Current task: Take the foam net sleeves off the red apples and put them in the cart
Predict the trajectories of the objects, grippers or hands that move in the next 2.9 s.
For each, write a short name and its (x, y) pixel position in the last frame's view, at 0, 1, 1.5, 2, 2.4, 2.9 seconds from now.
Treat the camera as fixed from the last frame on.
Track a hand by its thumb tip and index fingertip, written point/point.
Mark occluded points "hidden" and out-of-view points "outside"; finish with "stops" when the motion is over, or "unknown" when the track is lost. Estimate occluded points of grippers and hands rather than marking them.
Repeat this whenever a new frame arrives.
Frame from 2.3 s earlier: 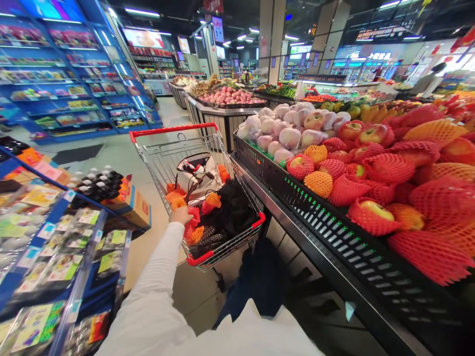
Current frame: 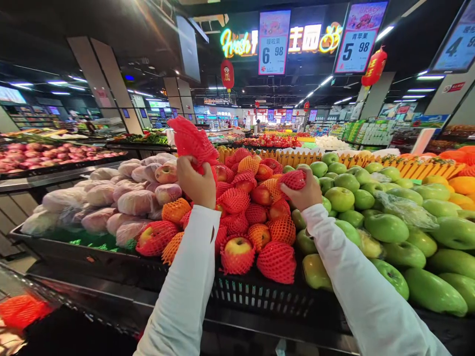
bunch of red foam net sleeves: (193, 142) (226, 164) (228, 167) (169, 153) (170, 176) (170, 165)
apple in red foam net: (294, 180) (266, 212) stops
apple in orange foam net: (272, 188) (272, 188) (271, 188) (294, 181) (279, 183) (280, 184)
red foam net sleeve: (244, 182) (244, 182) (248, 182) (201, 161) (201, 173) (195, 171)
left hand: (202, 167)/(197, 164) (225, 176)/(225, 169) (251, 195)/(243, 173) (215, 168)/(189, 156) (212, 181)/(191, 173) (199, 170)/(190, 169)
right hand: (281, 185)/(297, 171) (260, 188)/(263, 189) (263, 198)/(268, 191) (281, 184)/(295, 179) (282, 190)/(293, 186) (281, 187)/(288, 175)

